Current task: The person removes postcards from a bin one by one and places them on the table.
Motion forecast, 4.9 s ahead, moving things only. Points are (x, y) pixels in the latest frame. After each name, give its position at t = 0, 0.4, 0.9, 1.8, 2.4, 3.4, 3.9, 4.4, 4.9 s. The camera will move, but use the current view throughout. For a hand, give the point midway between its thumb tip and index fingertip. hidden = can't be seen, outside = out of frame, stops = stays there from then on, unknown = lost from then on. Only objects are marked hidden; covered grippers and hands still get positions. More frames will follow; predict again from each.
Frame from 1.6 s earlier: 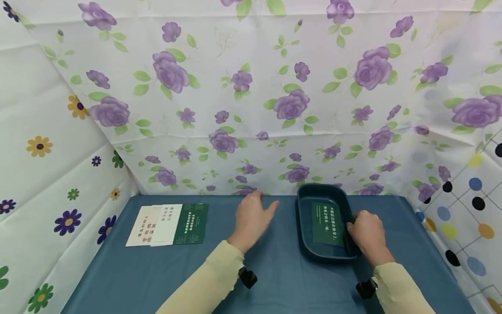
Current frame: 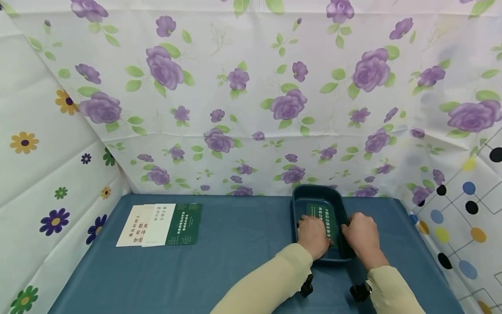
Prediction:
green postcard with two long text columns: (322, 223) (324, 224) (325, 223) (324, 220) (315, 207) (279, 201) (248, 199) (220, 206) (203, 219)
left hand: (318, 229) (316, 230) (314, 222) (311, 217) (303, 206) (261, 201) (233, 203) (205, 210) (189, 220)

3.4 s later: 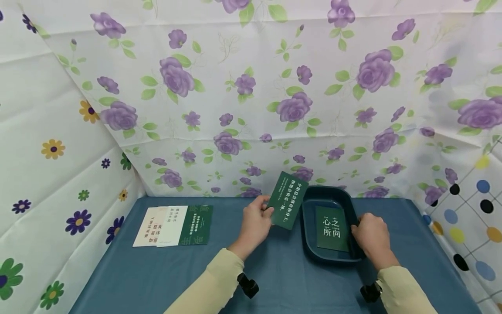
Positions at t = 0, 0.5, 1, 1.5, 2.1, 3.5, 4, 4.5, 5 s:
green postcard with two long text columns: (286, 201) (256, 199) (229, 206) (213, 219) (209, 222) (204, 225) stops
left hand: (270, 202) (242, 203) (216, 211) (200, 221) (196, 225) (192, 231) (191, 231) (213, 216) (255, 205)

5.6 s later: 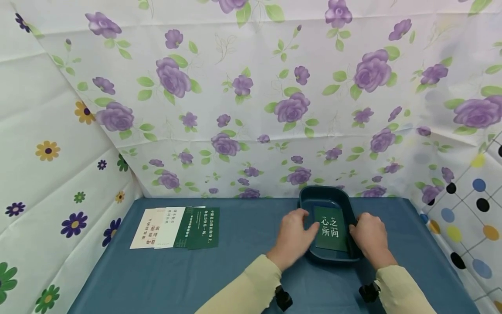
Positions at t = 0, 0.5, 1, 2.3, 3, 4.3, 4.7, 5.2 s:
green postcard with four large characters: (329, 228) (329, 228) (330, 224) (334, 225) (327, 219) (293, 205) (275, 203) (246, 211)
left hand: (311, 217) (339, 229) (327, 227) (320, 217) (315, 216) (283, 205) (264, 203) (236, 208)

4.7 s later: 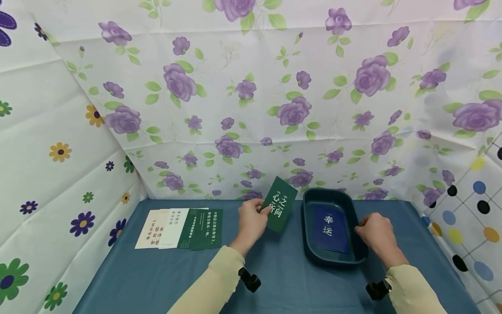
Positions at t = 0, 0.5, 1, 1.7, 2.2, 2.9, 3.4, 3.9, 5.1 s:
green postcard with four large characters: (278, 203) (249, 211) (223, 216) (214, 225) stops
left hand: (266, 204) (238, 209) (213, 216) (203, 224) (204, 227) (206, 231) (206, 232) (210, 227) (305, 207)

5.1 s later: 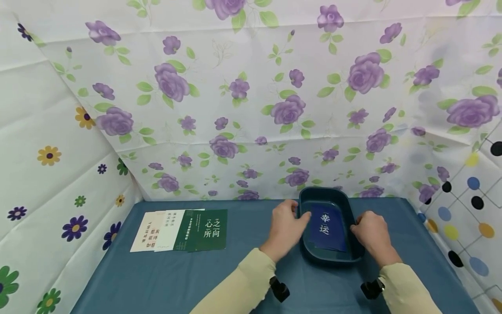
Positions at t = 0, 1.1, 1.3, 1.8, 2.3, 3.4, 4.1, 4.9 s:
blue postcard with two large characters: (325, 227) (325, 227) (329, 225) (330, 224) (331, 224) (330, 219) (330, 218) (305, 204)
left hand: (301, 206) (323, 227) (321, 225) (322, 225) (321, 221) (313, 217) (317, 216) (290, 204)

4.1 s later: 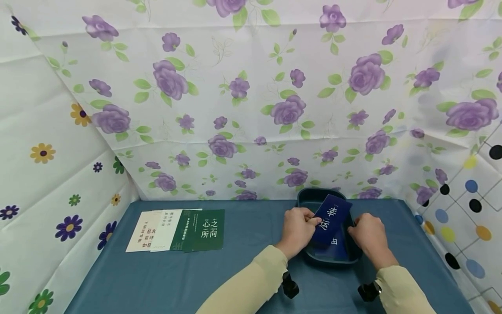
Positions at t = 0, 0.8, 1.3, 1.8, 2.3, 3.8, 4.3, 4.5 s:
blue postcard with two large characters: (329, 219) (304, 205) (272, 195) (244, 197) (224, 210) (223, 226) stops
left hand: (316, 217) (289, 204) (260, 195) (233, 196) (213, 207) (213, 225) stops

